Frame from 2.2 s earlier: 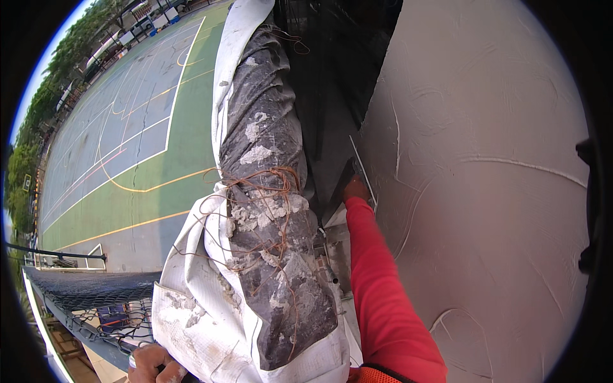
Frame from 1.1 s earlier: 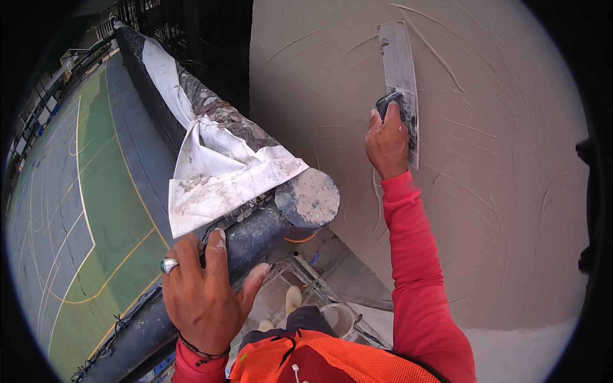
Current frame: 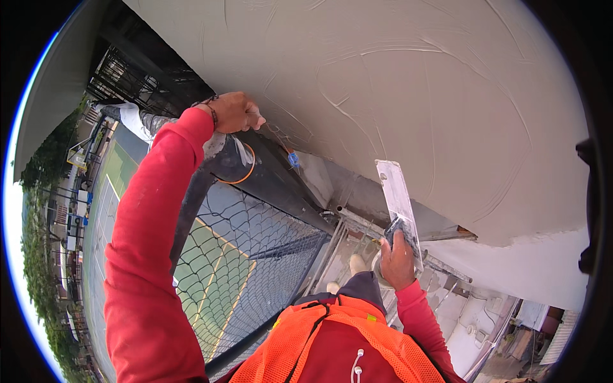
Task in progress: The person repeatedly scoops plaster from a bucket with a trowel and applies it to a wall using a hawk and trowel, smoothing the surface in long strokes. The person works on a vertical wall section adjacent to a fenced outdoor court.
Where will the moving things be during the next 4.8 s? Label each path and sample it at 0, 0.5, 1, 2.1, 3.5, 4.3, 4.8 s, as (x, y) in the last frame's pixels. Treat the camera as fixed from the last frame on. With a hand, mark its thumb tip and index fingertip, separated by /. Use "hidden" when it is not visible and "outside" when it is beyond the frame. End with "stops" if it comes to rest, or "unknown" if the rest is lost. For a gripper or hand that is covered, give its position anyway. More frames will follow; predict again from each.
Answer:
rectangular steel finishing trowel: (399, 213) (392, 206) (395, 207) (390, 210) (412, 266) (373, 283) (354, 284)
left hand: (254, 120)/(249, 123) (185, 104)/(195, 114) (188, 184)/(184, 144) (182, 160)/(185, 132) (177, 154)/(178, 118) (371, 290)/(374, 285) (345, 284)/(353, 280)
right hand: (384, 242)/(391, 236) (384, 236)/(391, 232) (390, 237)/(396, 231) (388, 237)/(394, 228) (401, 287)/(407, 282) (374, 306)/(375, 296) (390, 284)/(396, 279)

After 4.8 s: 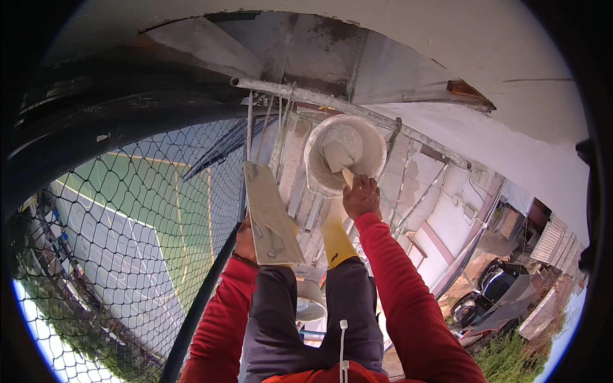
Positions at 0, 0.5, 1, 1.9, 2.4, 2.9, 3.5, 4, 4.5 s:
rectangular steel finishing trowel: (270, 214) (300, 219) (310, 200) (323, 185) (316, 197) (314, 202) (311, 189) (304, 204) (308, 207)
wooden-handled scooping trowel: (339, 160) (351, 174) (370, 227) (363, 225) (351, 177) (350, 168) (357, 217) (352, 165) (344, 175)
left hand: (254, 220)/(267, 208) (281, 215)/(299, 208) (284, 192)/(305, 186) (305, 185)/(323, 181) (301, 185)/(317, 183) (294, 186)/(310, 185) (308, 196)/(314, 190) (293, 198)/(306, 191) (297, 201)/(309, 195)
right hand: (346, 188)/(356, 177) (364, 198)/(365, 201) (389, 247)/(385, 255) (371, 260)/(375, 248) (355, 215)/(359, 204) (353, 203)/(358, 193) (358, 264)/(366, 248) (351, 199)/(357, 198) (347, 203)/(353, 199)

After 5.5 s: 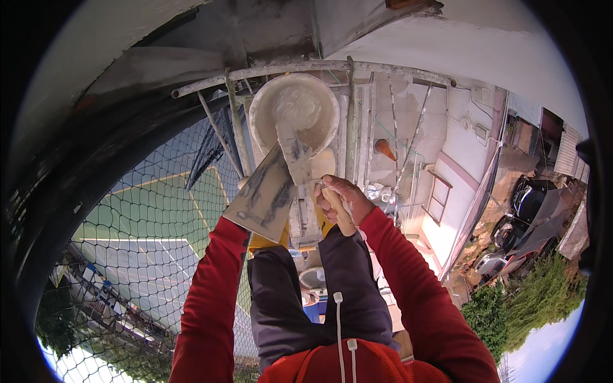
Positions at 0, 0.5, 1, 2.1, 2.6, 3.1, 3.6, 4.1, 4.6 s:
rectangular steel finishing trowel: (264, 194) (255, 175) (267, 179) (180, 138) (311, 146) (371, 225) (371, 217) (370, 240) (366, 225)
wooden-handled scooping trowel: (299, 159) (337, 179) (304, 127) (304, 121) hidden hidden hidden hidden hidden
left hand: (252, 191)/(264, 177) (243, 175)/(259, 165) (250, 178)/(268, 171) (178, 134)/(174, 120) (314, 145)/(317, 133) (377, 229)/(379, 223) (380, 223)/(385, 215) (376, 247)/(378, 240) (375, 229)/(370, 227)
right hand: (329, 179)/(320, 196) (349, 221)/(355, 219) (306, 160)/(312, 148) (284, 318)/(285, 317) (280, 276)/(278, 273) (290, 301)/(289, 304) (292, 304)/(286, 301) (284, 289)/(280, 288) (286, 256)/(282, 257)

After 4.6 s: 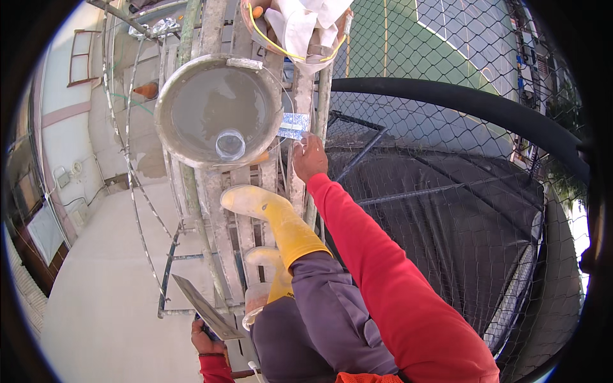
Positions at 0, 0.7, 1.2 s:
rectangular steel finishing trowel: (206, 308) (193, 283) (193, 280)
white cloth sheet: (304, 21) (299, 12) (285, 13)
left hand: (201, 319)/(205, 315) (184, 295)/(184, 291) (184, 289)/(183, 285)
right hand: (297, 145)/(305, 133) outside outside

